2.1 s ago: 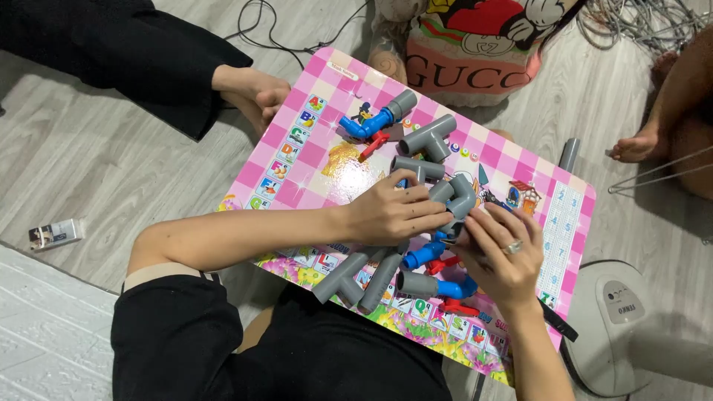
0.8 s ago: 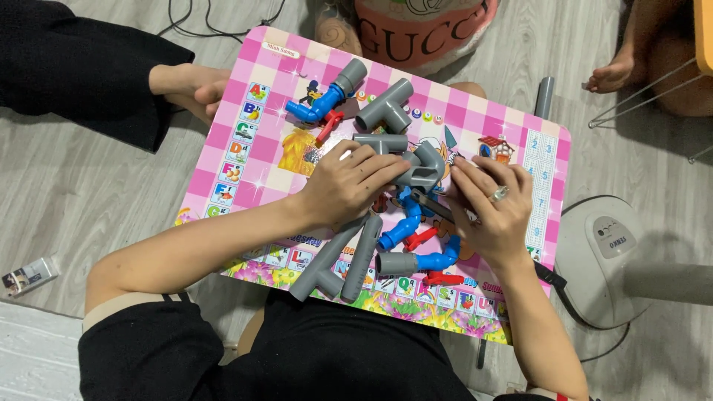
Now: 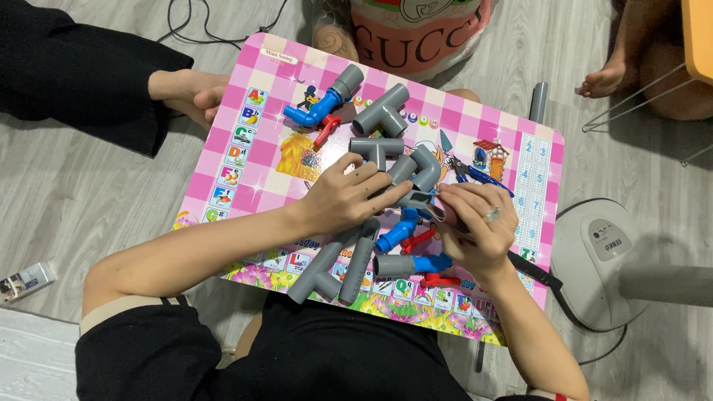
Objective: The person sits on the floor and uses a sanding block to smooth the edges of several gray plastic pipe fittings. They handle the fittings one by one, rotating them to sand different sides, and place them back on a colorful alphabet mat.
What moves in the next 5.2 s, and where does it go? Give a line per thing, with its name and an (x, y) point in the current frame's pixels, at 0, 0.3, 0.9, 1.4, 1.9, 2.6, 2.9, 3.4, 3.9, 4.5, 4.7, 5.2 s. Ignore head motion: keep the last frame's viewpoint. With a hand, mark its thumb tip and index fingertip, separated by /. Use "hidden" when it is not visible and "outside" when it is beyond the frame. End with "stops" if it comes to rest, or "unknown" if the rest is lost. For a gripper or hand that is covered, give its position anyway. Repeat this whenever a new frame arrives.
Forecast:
short gray pipe with angled cut end: (410, 199) (413, 206) (414, 209) (411, 194) (409, 190) (412, 193) (408, 187) stops
folded brown sandpaper with white backing: (448, 216) (441, 215) (440, 217) (462, 205) (445, 216) (444, 213) (473, 197) (484, 191) (433, 217) (443, 211) (436, 216) (443, 213)
left hand: (397, 198)/(408, 185) (396, 206)/(410, 197) (400, 200)/(415, 199) (403, 195)/(411, 175) (403, 195)/(413, 169) (404, 194)/(413, 175) (401, 188)/(409, 169) (399, 187)/(408, 168) (397, 188)/(411, 172) (392, 185)/(407, 172) (395, 190)/(409, 175) (392, 186)/(403, 167)
right hand: (436, 202)/(438, 192) (430, 203)/(421, 196) (438, 203)/(430, 208) (436, 202)/(452, 175) (428, 214)/(433, 195) (433, 198)/(443, 193) (453, 208)/(461, 176) (460, 191)/(469, 184) (431, 207)/(419, 204) (443, 195)/(438, 188) (436, 212)/(428, 198) (442, 203)/(437, 191)

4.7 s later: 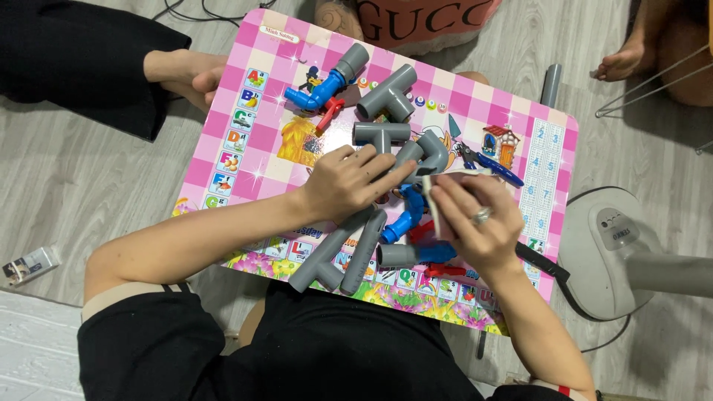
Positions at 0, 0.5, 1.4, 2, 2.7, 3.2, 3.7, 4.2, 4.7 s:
folded brown sandpaper with white backing: (440, 206) (448, 203) (440, 204) (441, 198) (436, 202) (444, 190) (452, 193) (448, 188) (457, 187)
left hand: (399, 178)/(413, 163) (395, 174)/(407, 154) (395, 178)/(404, 156) (394, 165)/(404, 146) (394, 164)/(407, 146) (395, 168)/(408, 150) (393, 171)/(409, 149) (397, 174)/(411, 149) (399, 176)/(411, 150)
right hand: (441, 201)/(433, 187) (447, 192)/(442, 179) (438, 200)/(435, 182) (434, 195)/(433, 176) (432, 191)/(422, 182) (435, 181)/(439, 169) (449, 180)/(442, 167) (446, 200)/(431, 187) (452, 180)/(444, 168)

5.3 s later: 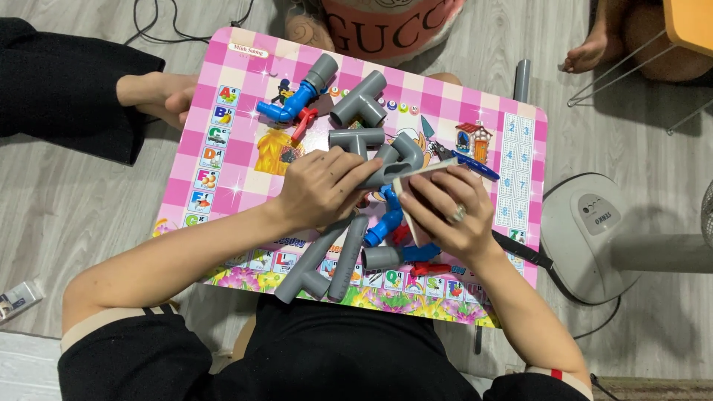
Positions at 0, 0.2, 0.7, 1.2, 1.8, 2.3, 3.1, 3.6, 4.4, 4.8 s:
short gray pipe with angled cut end: (383, 174) (384, 177) (381, 177) (380, 181) (381, 182) (383, 184) (380, 185) (380, 181) (384, 187) (385, 189)
folded brown sandpaper with white backing: (416, 204) (437, 193) (416, 201) (430, 189) (431, 208) (421, 205) (415, 205) (417, 206) (410, 192) (409, 193)
left hand: (371, 184)/(381, 159) (370, 184)/(380, 159) (371, 184)/(379, 161) (369, 191)/(377, 167) (372, 193)/(376, 167) (378, 192)/(383, 165) (376, 194)/(383, 167) (373, 187)/(380, 163) (374, 192)/(385, 173) (375, 193)/(385, 175)
right hand: (412, 200)/(399, 192) (432, 175)/(421, 165) (412, 193)/(399, 187) (424, 178)/(411, 166) (424, 187)/(413, 177) (421, 198)/(417, 189) (389, 227)/(408, 196) (404, 234)/(405, 192) (418, 194)/(411, 196) (416, 196)/(411, 191)

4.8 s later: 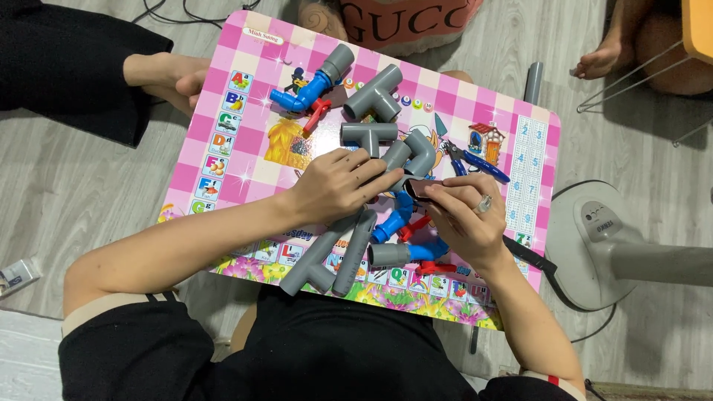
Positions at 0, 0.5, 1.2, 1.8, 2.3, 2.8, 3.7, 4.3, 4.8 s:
right hand: (431, 194)/(426, 189) (425, 191)/(419, 196) (416, 195)/(417, 185) (408, 200)/(425, 177) (428, 198)/(425, 193) (416, 203)/(418, 180) (419, 200)/(417, 212) (415, 195)/(418, 187) (413, 194)/(411, 195)

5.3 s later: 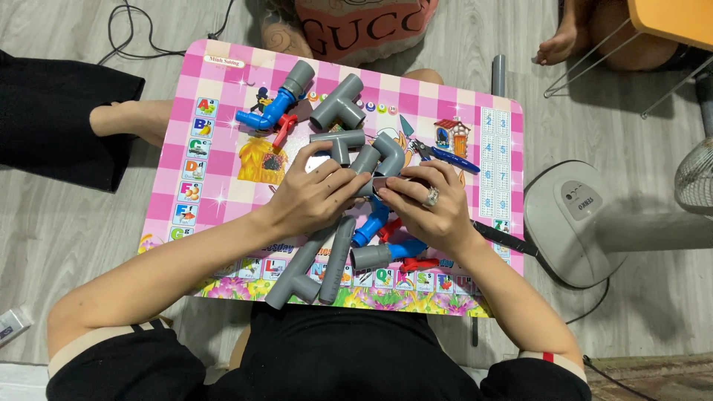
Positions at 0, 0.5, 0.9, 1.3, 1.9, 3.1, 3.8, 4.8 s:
right hand: (382, 191)/(380, 191) (386, 194)/(382, 192) (387, 200)/(386, 200) (385, 203)/(388, 201) (391, 199)/(386, 194) (388, 193)/(390, 185) (389, 193)/(389, 191) (399, 196)/(388, 191)

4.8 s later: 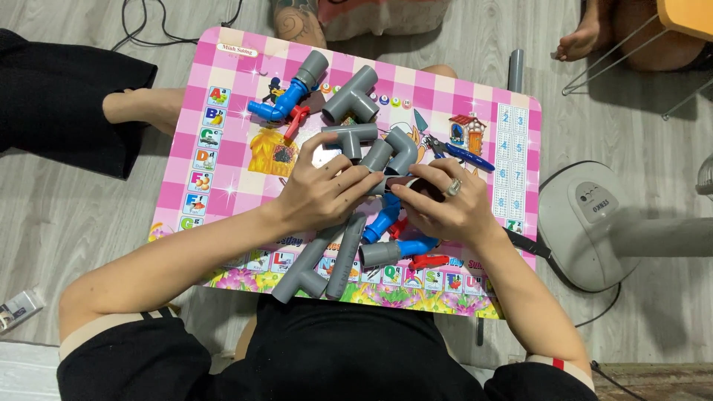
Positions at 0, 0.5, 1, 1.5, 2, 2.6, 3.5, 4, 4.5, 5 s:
short gray pipe with angled cut end: (379, 186) (380, 187) (381, 190) (382, 185) (380, 175) (361, 178) (334, 193) (331, 181) (331, 177) (339, 188)
folded brown sandpaper with white backing: (405, 186) (398, 185) (398, 189) (398, 185) (404, 180) (410, 187) (402, 204) (401, 188) (400, 186) (401, 202)
left hand: (377, 185)/(380, 172) (378, 189)/(383, 173) (378, 189)/(383, 178) (376, 182)/(382, 173) (372, 176)/(378, 157) (375, 199)/(366, 133) (376, 210)/(380, 189) (374, 201)/(377, 176) (372, 196)/(372, 168) (376, 208)/(383, 172)
right hand: (409, 192)/(398, 187) (404, 193)/(396, 186) (407, 198)/(394, 194) (406, 195)/(393, 191) (408, 185)/(399, 180) (408, 190)/(407, 186) (379, 220)/(401, 176) (403, 197)/(412, 171) (408, 187)/(407, 172) (402, 207)/(396, 182)

